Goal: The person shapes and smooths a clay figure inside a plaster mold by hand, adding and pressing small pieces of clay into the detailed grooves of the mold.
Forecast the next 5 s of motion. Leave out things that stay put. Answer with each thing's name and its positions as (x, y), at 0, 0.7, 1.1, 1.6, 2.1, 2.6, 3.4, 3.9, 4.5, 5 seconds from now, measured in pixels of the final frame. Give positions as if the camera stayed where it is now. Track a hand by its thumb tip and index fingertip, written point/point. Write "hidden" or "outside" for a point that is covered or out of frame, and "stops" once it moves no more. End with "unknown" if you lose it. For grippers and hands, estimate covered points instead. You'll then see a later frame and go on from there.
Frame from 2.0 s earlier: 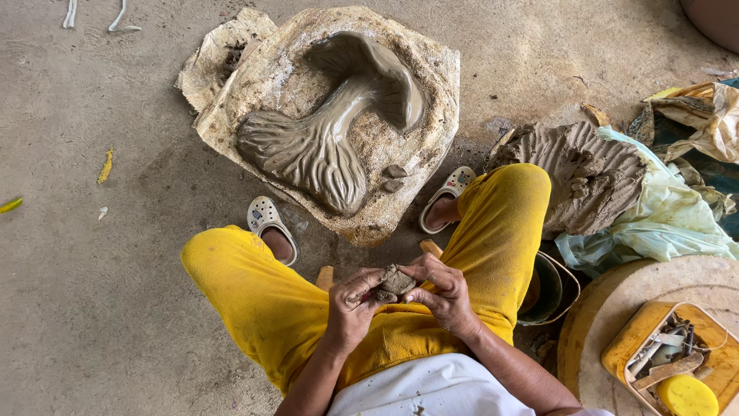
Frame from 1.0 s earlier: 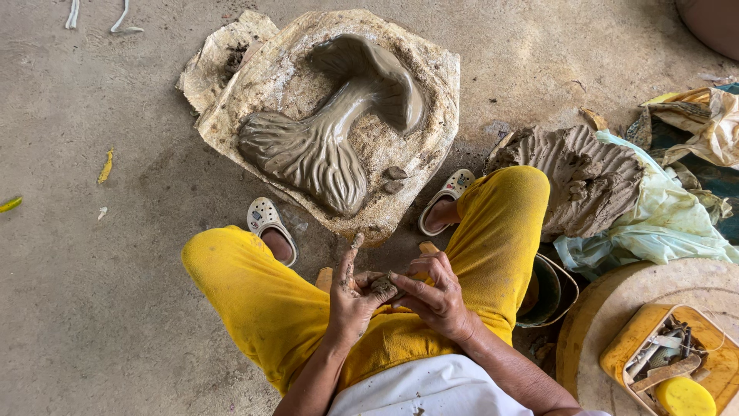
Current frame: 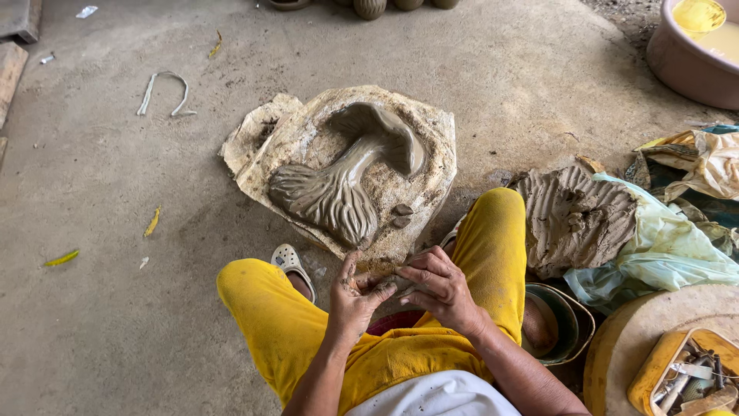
small leaf-shaped clay piece: (396, 282) (406, 288) (409, 289) (400, 293) (400, 296) (397, 295) (395, 293) (391, 292) (396, 299) (395, 302)
left hand: (394, 285)/(368, 245) (400, 300)/(372, 258) (407, 310)/(351, 252) (405, 311)/(361, 254) (394, 297)/(351, 256) (395, 300)/(353, 258) (396, 298)/(359, 261) (386, 290)/(363, 254) (396, 296)/(373, 267) (396, 297)/(365, 265)
right hand: (405, 302)/(399, 268) (414, 308)/(407, 278) (411, 313)/(411, 277) (410, 313)/(409, 279) (405, 313)/(402, 278) (405, 317)/(409, 270) (412, 304)/(416, 289) (594, 220)/(597, 216) (398, 326)/(398, 277) (404, 314)/(401, 284)

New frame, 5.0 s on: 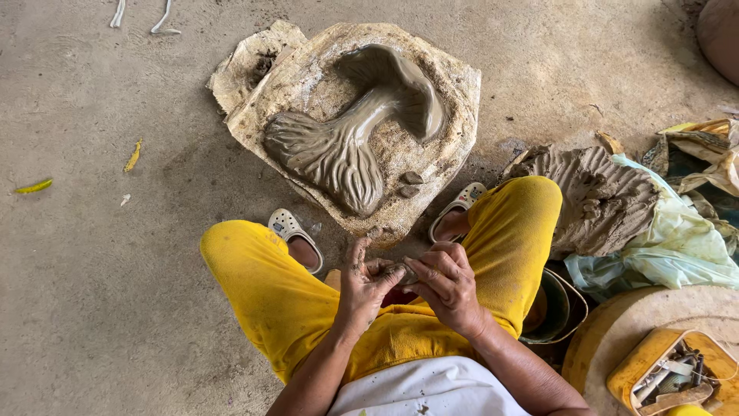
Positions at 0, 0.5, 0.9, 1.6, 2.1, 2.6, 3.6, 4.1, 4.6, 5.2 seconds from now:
small leaf-shaped clay piece: (400, 275) (400, 274) (405, 278) (418, 275) (409, 279) (405, 280) (393, 272) (402, 277) (408, 280) (410, 282)
left hand: (401, 270)/(370, 233) (402, 280)/(374, 229) (399, 278)/(369, 233) (399, 285)/(364, 232) (406, 284)/(373, 229) (405, 283)/(377, 240) (401, 274)/(370, 235) (407, 282)/(377, 235) stops
right hand: (409, 289)/(409, 259) (410, 289)/(410, 258) (406, 309)/(415, 253) (418, 295)/(420, 261) (411, 298)/(414, 264) (418, 295)/(427, 280) (541, 227)/(527, 217) (412, 291)/(414, 262) (416, 293)/(415, 263) (413, 305)/(419, 260)

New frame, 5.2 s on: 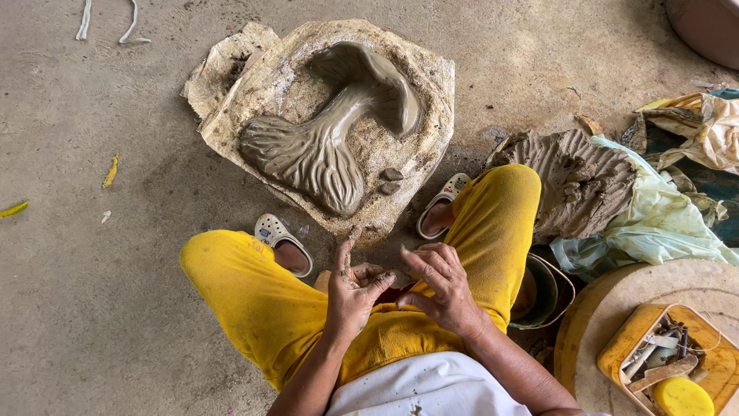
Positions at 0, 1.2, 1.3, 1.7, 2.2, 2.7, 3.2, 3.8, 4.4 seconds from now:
small leaf-shaped clay piece: (396, 278) (399, 279) (397, 280) (394, 279) (421, 161) (404, 158) stops
small lump of gray clay: hidden hidden hidden hidden hidden hidden hidden (578, 178) (574, 216)
left hand: (391, 277)/(357, 235) (401, 288)/(367, 238) (405, 289)/(373, 239) (401, 284)/(371, 239) (391, 271)/(364, 228) (387, 268)/(369, 232) (392, 272)/(387, 242) (391, 272)/(384, 244) (404, 275)/(394, 244)
right hand: (400, 301)/(403, 256) (403, 295)/(406, 264) (404, 296)/(404, 266) (401, 298)/(400, 269) (416, 172)/(423, 155) (413, 156)/(421, 139) (558, 221)/(571, 204) (562, 193)/(562, 180) (567, 216)/(576, 208)

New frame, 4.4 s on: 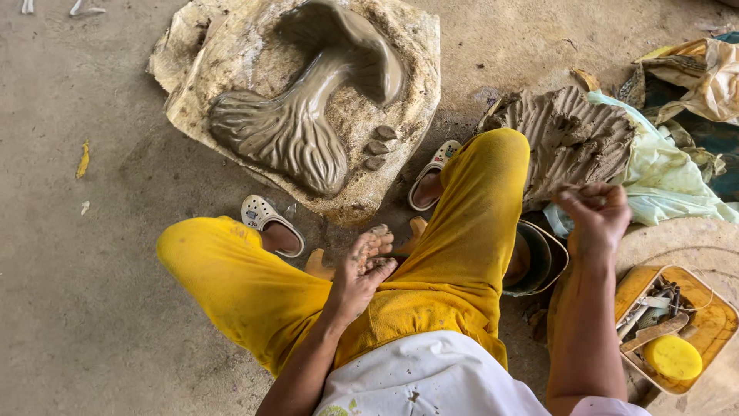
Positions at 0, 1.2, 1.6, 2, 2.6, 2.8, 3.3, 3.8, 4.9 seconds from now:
small lump of gray clay: (575, 193) (380, 259) (386, 256) (383, 259) (387, 260) (380, 259) (369, 250) (381, 265) (392, 266)
left hand: (393, 261)/(383, 229) (383, 266)/(378, 239) (387, 265)/(381, 241) (377, 263)/(377, 245) (382, 262)/(383, 243) (386, 265)/(385, 246) (371, 257)/(373, 244) (389, 263)/(366, 230) (389, 274)/(355, 221)
right hand: (567, 194)/(577, 185) (402, 262)/(394, 248) (393, 273)/(399, 246) (397, 272)/(396, 259) (393, 272)/(395, 252) (395, 275)/(396, 259) (435, 239)/(435, 237) (390, 281)/(387, 253) (396, 278)/(393, 251)

